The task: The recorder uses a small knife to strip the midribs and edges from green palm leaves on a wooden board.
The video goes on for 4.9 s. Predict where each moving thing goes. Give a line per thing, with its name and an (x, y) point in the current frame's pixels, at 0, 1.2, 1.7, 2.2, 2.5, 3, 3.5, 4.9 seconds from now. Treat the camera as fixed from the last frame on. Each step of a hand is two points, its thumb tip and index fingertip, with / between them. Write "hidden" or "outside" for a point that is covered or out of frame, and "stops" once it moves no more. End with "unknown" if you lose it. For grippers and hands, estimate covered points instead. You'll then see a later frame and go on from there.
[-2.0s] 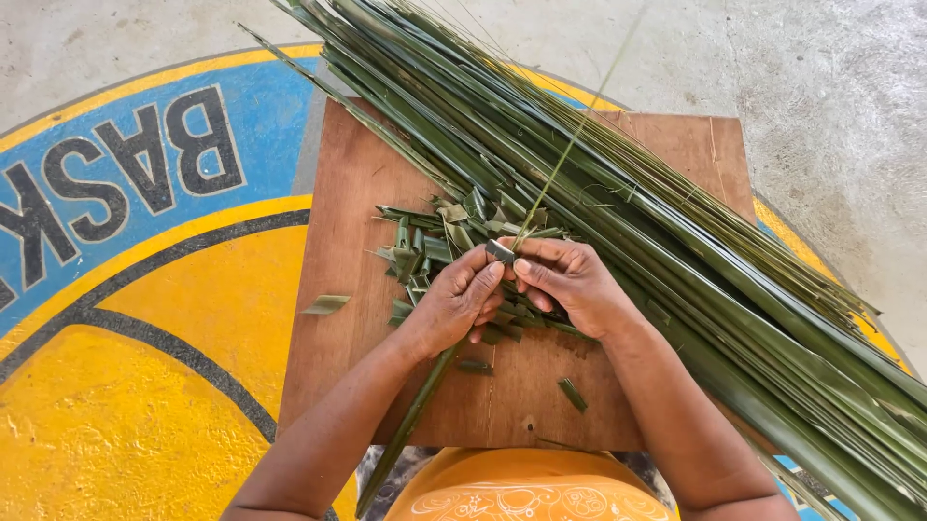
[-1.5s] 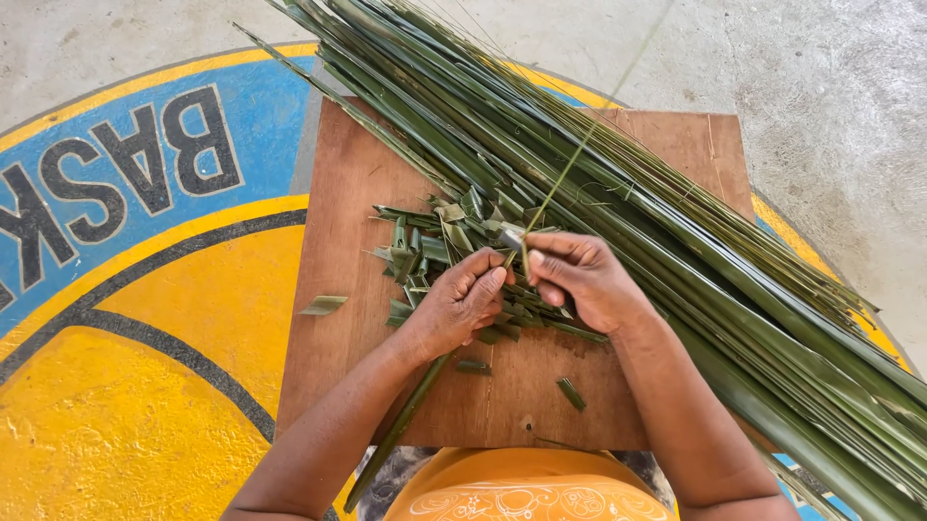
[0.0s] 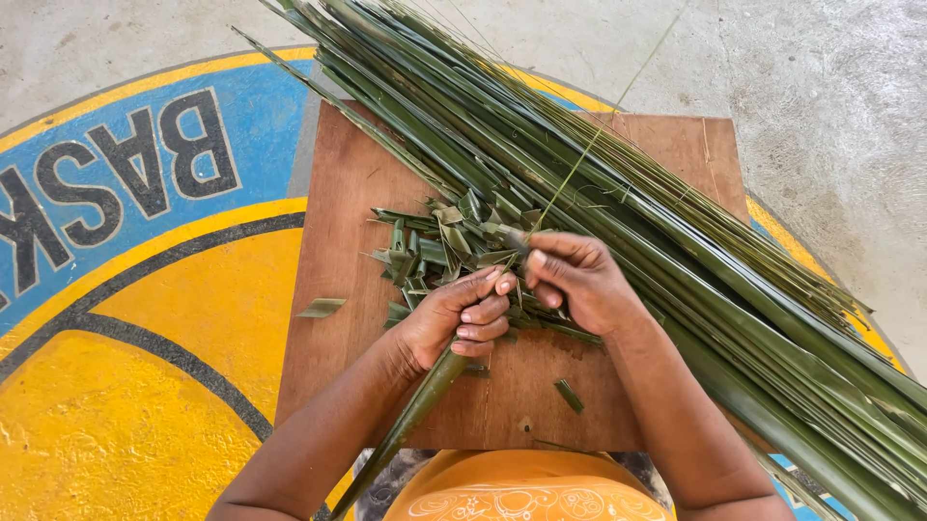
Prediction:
small dark-bladed knife: (521, 243) (541, 227) (506, 254) (520, 244) (563, 218) (537, 232) (532, 236) (531, 245)
left hand: (490, 272)/(497, 290) (488, 257)/(526, 278) (503, 280)/(515, 266) (510, 288)/(520, 281) (511, 286)/(526, 293) (504, 281)/(511, 304) (511, 286)/(510, 296) (518, 295)/(521, 262)
right hand: (538, 260)/(525, 243) (554, 235)/(537, 222) (522, 263)/(507, 248) (540, 259)/(525, 246) (580, 233)/(566, 212) (553, 243)/(537, 222) (546, 247)/(534, 232) (546, 256)/(526, 233)

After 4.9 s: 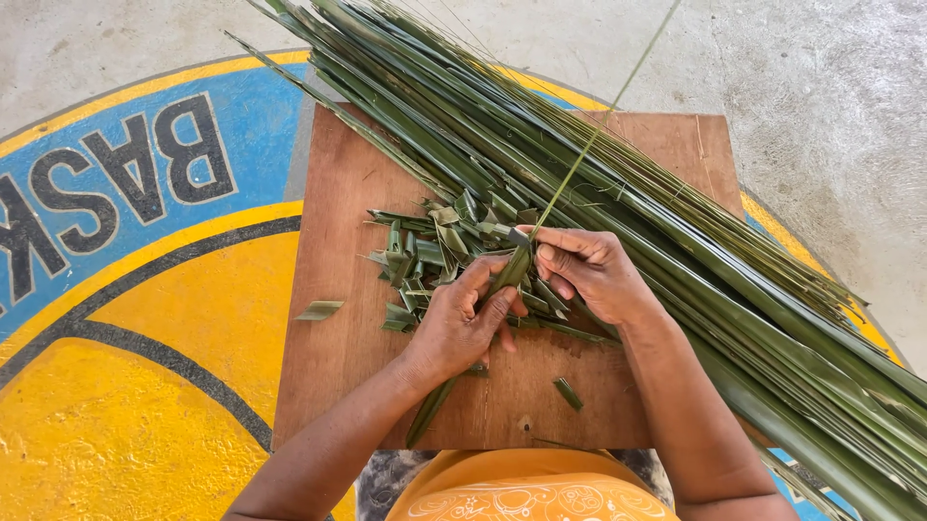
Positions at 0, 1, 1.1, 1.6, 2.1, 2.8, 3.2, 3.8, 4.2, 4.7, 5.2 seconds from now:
small dark-bladed knife: (526, 243) (579, 195) (606, 202) (557, 248) (563, 253) (555, 250) (548, 259) hidden hidden hidden (515, 228)
green palm leaf with long thin midrib: (524, 250) (535, 253) (526, 245) (504, 243) (506, 241) (495, 242) (487, 244) (493, 233) (482, 228) (487, 232) (501, 238)
left hand: (514, 294)/(517, 260) (514, 294)/(524, 282) (508, 283)/(516, 278) (505, 276)/(502, 264) (512, 286)/(500, 289) (477, 259)/(484, 248) (493, 282)/(503, 256) (487, 268)/(479, 237) (480, 260)/(480, 245) (489, 271)/(489, 248) (497, 282)/(504, 255)
right hand: (541, 253)/(522, 231) (590, 205)/(577, 186) (613, 195)/(600, 174) (512, 261)/(510, 252) (515, 267)/(527, 256) (511, 268)/(517, 231) (502, 275)/(502, 246) (551, 234)/(530, 216) (520, 262)/(497, 246) (525, 268)/(502, 250) (531, 247)/(526, 213)

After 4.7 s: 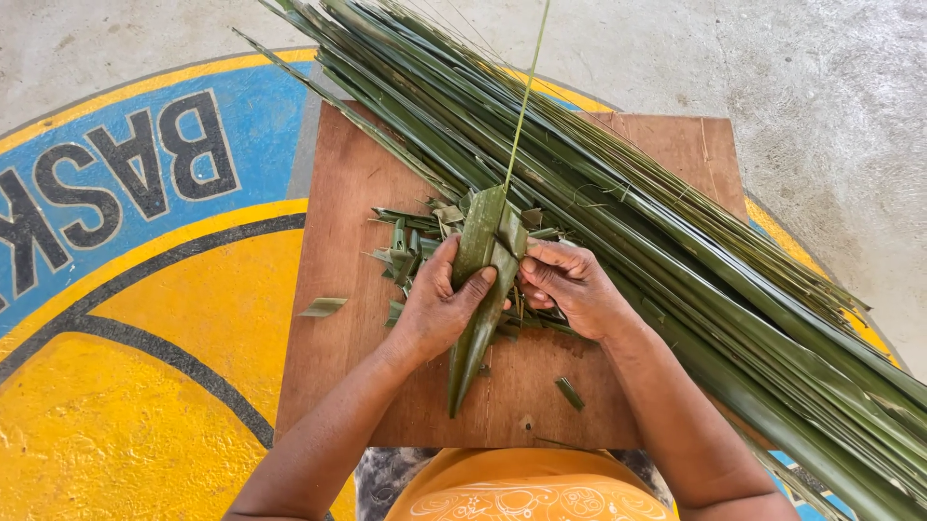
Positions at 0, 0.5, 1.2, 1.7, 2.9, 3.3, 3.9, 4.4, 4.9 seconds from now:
small dark-bladed knife: hidden (520, 227) hidden hidden hidden (537, 255) (578, 239) (534, 263) hidden
green palm leaf with long thin midrib: (491, 232) (505, 237) (470, 226) (496, 215) (512, 227) (489, 214) (545, 234) (510, 231) (512, 228)
left hand: (493, 270)/(493, 248) (501, 281)/(508, 255) (478, 251)/(479, 235) (496, 272)/(489, 256) (503, 295)/(503, 267) (490, 281)/(495, 252) (516, 286)/(497, 274) (494, 274)/(484, 265) (497, 275)/(504, 271)
right hand: (528, 268)/(506, 250) (535, 247)/(530, 213) (513, 276)/(495, 248) (536, 258)/(524, 235) (552, 228)/(549, 210) (549, 251)/(526, 210) (534, 248)/(533, 232) (548, 244)/(511, 252) (534, 265)/(517, 274)

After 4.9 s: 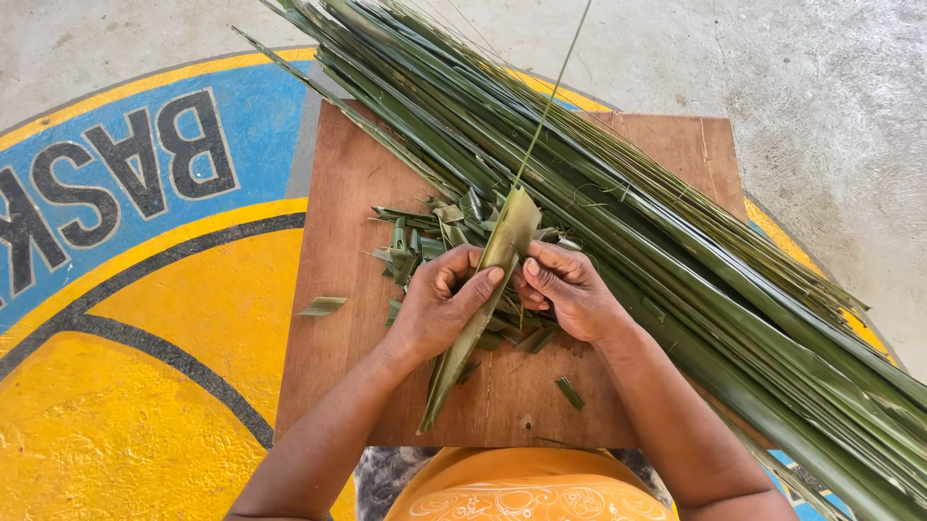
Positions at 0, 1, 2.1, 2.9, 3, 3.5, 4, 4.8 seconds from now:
green palm leaf with long thin midrib: (513, 227) (496, 240) (492, 229) (502, 245) (517, 254) (497, 253) (495, 231) (509, 233)
left hand: (498, 274)/(504, 270) (497, 267)/(497, 271) (495, 265)/(491, 263) (514, 288)/(526, 272) (518, 295)/(517, 295) (507, 278)/(497, 276) (496, 266)/(496, 264) (507, 284)/(510, 288)
right hand: (534, 264)/(517, 273) (560, 235)/(558, 196) (516, 274)/(489, 259) (519, 266)/(512, 232) (537, 246)/(526, 225) (528, 267)/(496, 234) (538, 259)/(509, 238) (527, 275)/(515, 241)

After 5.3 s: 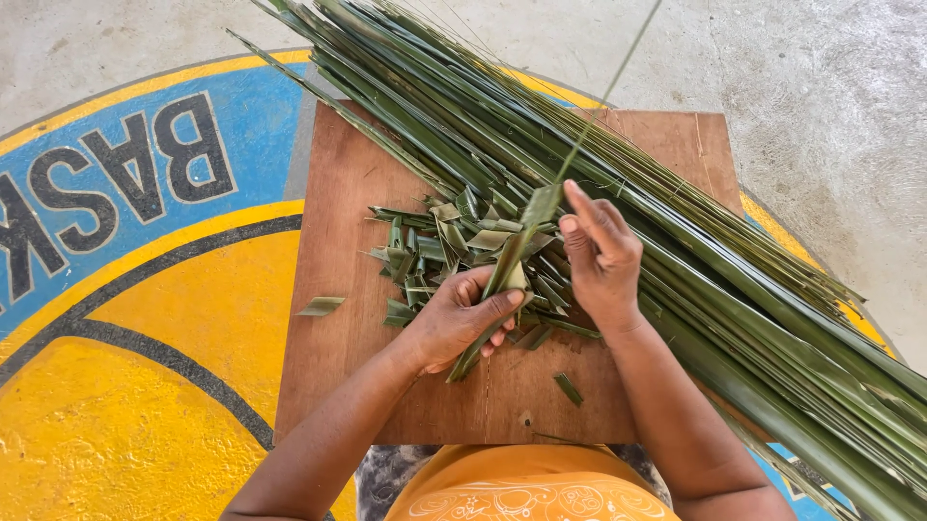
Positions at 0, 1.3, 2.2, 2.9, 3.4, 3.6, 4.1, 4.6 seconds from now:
green palm leaf with long thin midrib: (519, 243) (490, 218) (557, 253) (550, 237) (489, 216) (501, 220) (511, 220) (509, 231)
left hand: (518, 296)/(519, 301) (490, 267)/(496, 272) (495, 318)/(501, 346) (516, 297)/(519, 276) (483, 259)/(480, 247) (491, 266)/(491, 255) (494, 275)/(501, 260) (496, 274)/(499, 263)
right hand: (564, 219)/(570, 187) (517, 272)/(507, 282) (566, 275)/(529, 241) (534, 257)/(551, 247) (530, 257)/(504, 216) (526, 262)/(496, 232) (526, 268)/(509, 242) (578, 210)/(587, 168)

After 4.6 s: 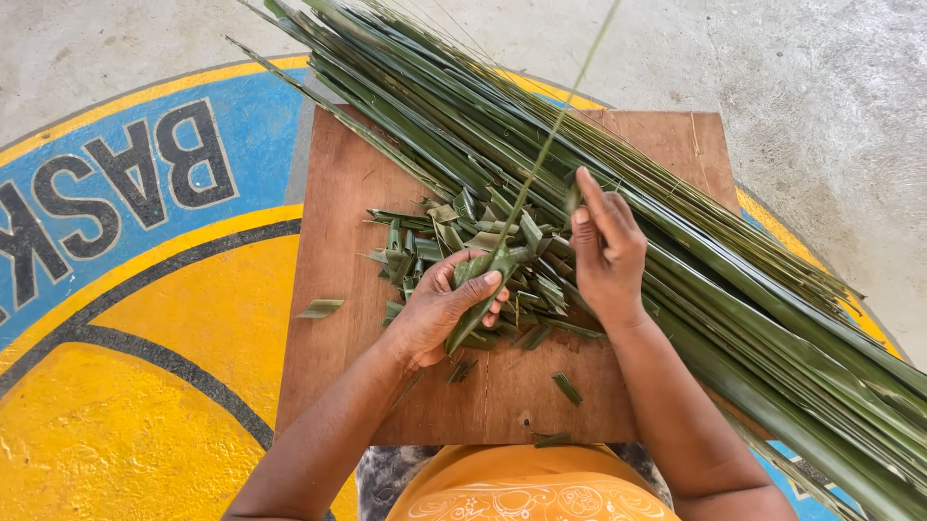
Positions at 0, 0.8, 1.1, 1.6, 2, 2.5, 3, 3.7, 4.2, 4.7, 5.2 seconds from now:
small dark-bladed knife: hidden hidden (509, 241) (539, 224) (517, 236) (496, 248) (508, 245) (508, 247) (513, 249) (602, 207) (554, 212)
green palm leaf with long thin midrib: (507, 232) (522, 235) (512, 226) (534, 229) (522, 222) (514, 231) (520, 226) (522, 225) (527, 227) (555, 236) (540, 228)
left hand: (495, 275)/(498, 263) (492, 280)/(507, 274) (488, 269)/(494, 275) (501, 283)/(498, 292) (488, 274)/(478, 271) (472, 291)/(477, 271) (494, 280)/(487, 274) (496, 277)/(492, 285) (498, 282)/(487, 282) (509, 295)/(502, 290) (505, 287)/(500, 297)
right hand: (576, 210)/(584, 168) (547, 242)/(522, 218) (520, 259)/(510, 224) (548, 236)/(536, 211) (526, 252)/(514, 223) (509, 259)/(489, 238) (520, 261)/(504, 228) (518, 262)/(502, 231) (524, 264)/(508, 237) (602, 204)/(593, 181) (560, 228)/(548, 202)

